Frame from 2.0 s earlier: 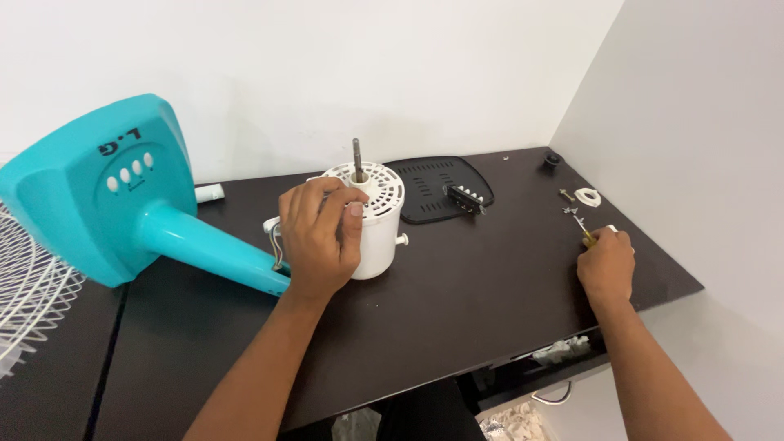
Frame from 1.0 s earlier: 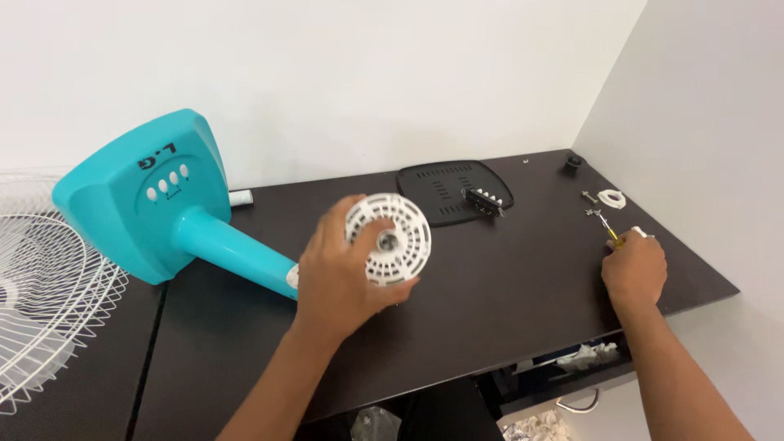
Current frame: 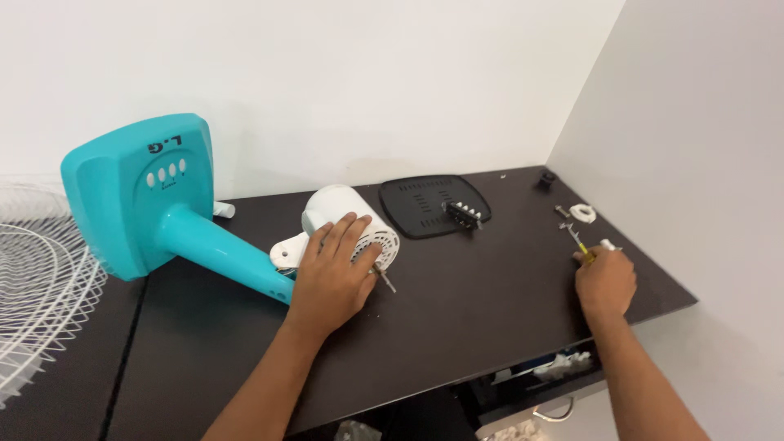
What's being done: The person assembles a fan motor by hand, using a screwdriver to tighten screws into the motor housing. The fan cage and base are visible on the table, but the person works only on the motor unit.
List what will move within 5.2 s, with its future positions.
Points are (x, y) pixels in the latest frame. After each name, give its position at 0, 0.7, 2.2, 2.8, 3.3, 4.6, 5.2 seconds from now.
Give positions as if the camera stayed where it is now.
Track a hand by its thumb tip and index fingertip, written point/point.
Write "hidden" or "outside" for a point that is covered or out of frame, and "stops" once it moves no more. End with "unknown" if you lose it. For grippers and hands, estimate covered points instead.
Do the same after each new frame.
white fan motor: (347, 228) (350, 228) (349, 225) (352, 227) (353, 228) (357, 230) (366, 235)
yellow-handled screwdriver: (583, 249) (582, 249) (431, 253) (424, 266) (422, 268) (415, 268) (421, 263)
left hand: (373, 274)/(375, 247) (377, 275)/(381, 245) (375, 273)/(382, 247) (369, 270)/(379, 250) (359, 267)/(366, 250) (386, 285)/(383, 272) (381, 265)/(379, 265)
right hand: (578, 253)/(588, 256) (586, 258)/(593, 254) (403, 261)/(405, 253) (397, 264)/(398, 255) (398, 264)/(399, 254) (395, 266)/(399, 257) (400, 259)/(404, 249)

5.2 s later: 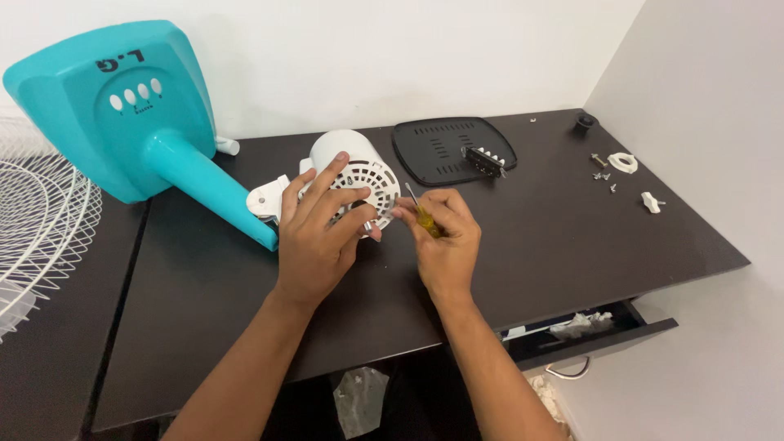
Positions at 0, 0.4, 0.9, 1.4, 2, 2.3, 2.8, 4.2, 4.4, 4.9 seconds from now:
white fan motor: (353, 179) (350, 177) (349, 175) (349, 174) (349, 172) (349, 172) (347, 168) (334, 167) stops
yellow-handled screwdriver: (423, 214) (411, 211) (409, 206) (412, 208) (418, 200) (421, 198) (417, 193) (395, 226) (394, 223) (405, 228)
left hand: (372, 216)/(369, 215) (378, 220)/(373, 215) (382, 227)/(379, 216) (380, 226)/(375, 222) (384, 232)/(378, 226) (386, 239)/(380, 231) (374, 235)/(383, 231) (344, 181)/(353, 161) (339, 175)/(347, 161) (335, 177)/(345, 162)
right hand: (398, 210)/(402, 198) (388, 208)/(393, 197) (385, 208)/(390, 196) (385, 205)/(391, 199) (382, 207)/(393, 209) (384, 209)/(404, 214) (378, 204)/(397, 209) (392, 232)/(392, 224) (395, 228)/(392, 222) (391, 225)/(400, 212)

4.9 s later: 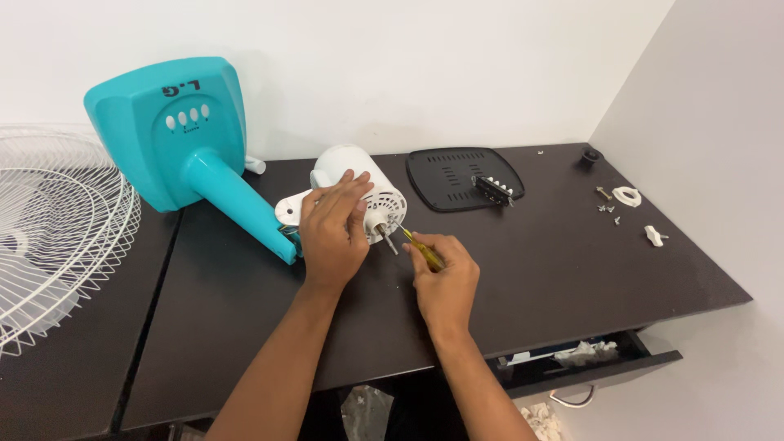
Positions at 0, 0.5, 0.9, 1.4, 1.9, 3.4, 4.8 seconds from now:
white fan motor: (359, 190) (357, 189) (357, 188) (357, 190) (355, 190) (355, 190) (371, 205)
left hand: (361, 198)/(370, 186) (359, 200)/(369, 187) (360, 199)/(369, 186) (361, 199)/(369, 188) (361, 199)/(369, 188) (362, 197)/(369, 187) (382, 168)/(381, 162)

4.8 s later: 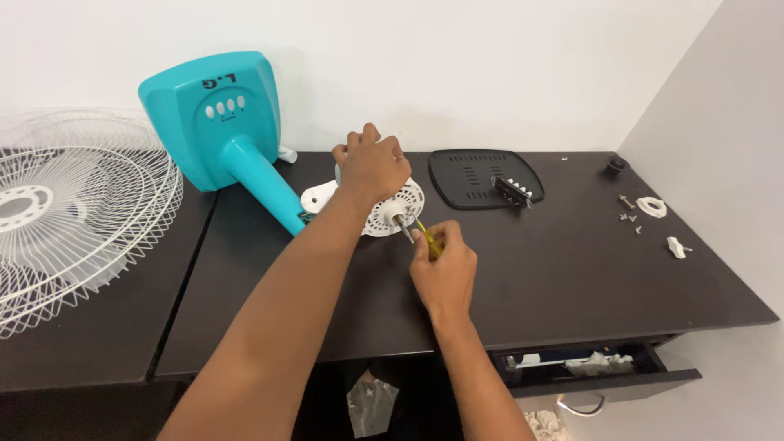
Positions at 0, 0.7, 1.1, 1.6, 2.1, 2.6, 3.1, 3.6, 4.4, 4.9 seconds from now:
yellow-handled screwdriver: (426, 235) (420, 226) (413, 222) (412, 224) (413, 218) (411, 219) (411, 222) (524, 219) (674, 232) (676, 236)
left hand: (397, 164)/(396, 158) (396, 164)/(399, 164) (398, 163)/(399, 162) (394, 167)/(401, 168) (400, 164)/(401, 163) (396, 164)/(403, 169) (398, 165)/(403, 168) (402, 165)/(402, 164) (441, 195)/(438, 179) (587, 263)/(581, 248)
right hand: (417, 229)/(430, 232) (424, 217)/(415, 236) (414, 221)/(427, 228) (419, 216)/(413, 237) (415, 220)/(424, 222) (411, 219)/(421, 238) (414, 214)/(412, 235) (510, 218)/(517, 232) (658, 232)/(653, 231) (657, 226)/(661, 230)

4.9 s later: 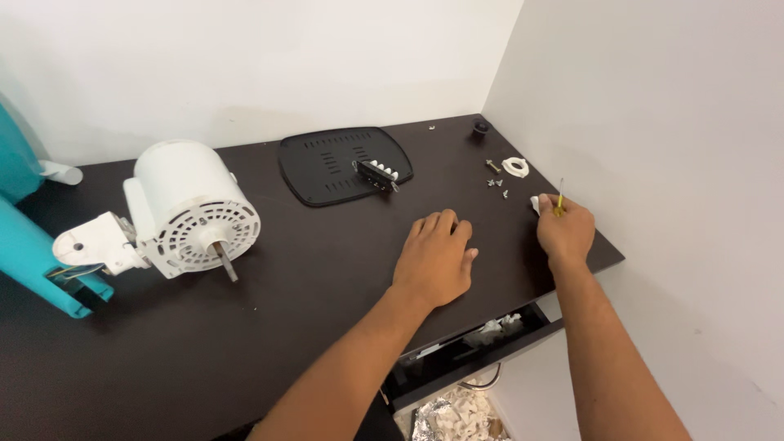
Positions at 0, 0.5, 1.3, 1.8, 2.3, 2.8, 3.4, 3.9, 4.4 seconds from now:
yellow-handled screwdriver: (560, 202) (550, 194) (531, 198) (537, 196) (455, 213) (229, 259) (211, 261) (200, 267) (205, 257)
left hand: (474, 253)/(466, 236) (469, 252)/(464, 242) (463, 249)/(460, 249) (323, 203)/(327, 202) (145, 204)/(140, 204) (128, 216)/(131, 207) (125, 215)/(127, 210) stops
right hand: (542, 195)/(546, 198) (533, 203)/(542, 202) (518, 194)/(526, 195) (525, 187)/(535, 187) (433, 203)/(435, 197) (196, 246)/(196, 233) (212, 257)/(189, 245) (208, 259)/(183, 252) (212, 256)/(195, 247)

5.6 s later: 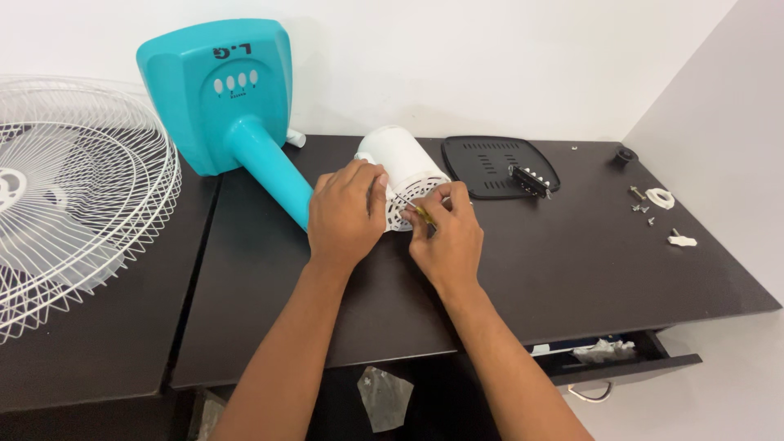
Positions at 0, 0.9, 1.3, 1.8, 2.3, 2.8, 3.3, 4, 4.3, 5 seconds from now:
yellow-handled screwdriver: (421, 212) (443, 213) (457, 226) (487, 224) (443, 243) (437, 249) stops
left hand: (382, 177)/(380, 177) (378, 180)/(379, 171) (383, 181)/(381, 176) (404, 190)/(387, 185) (411, 215)/(401, 180) stops
right hand: (406, 212)/(414, 206) (413, 218)/(431, 203) (434, 215)/(436, 217) (470, 217)/(473, 208) (430, 244)/(439, 238) (429, 253)/(436, 245) stops

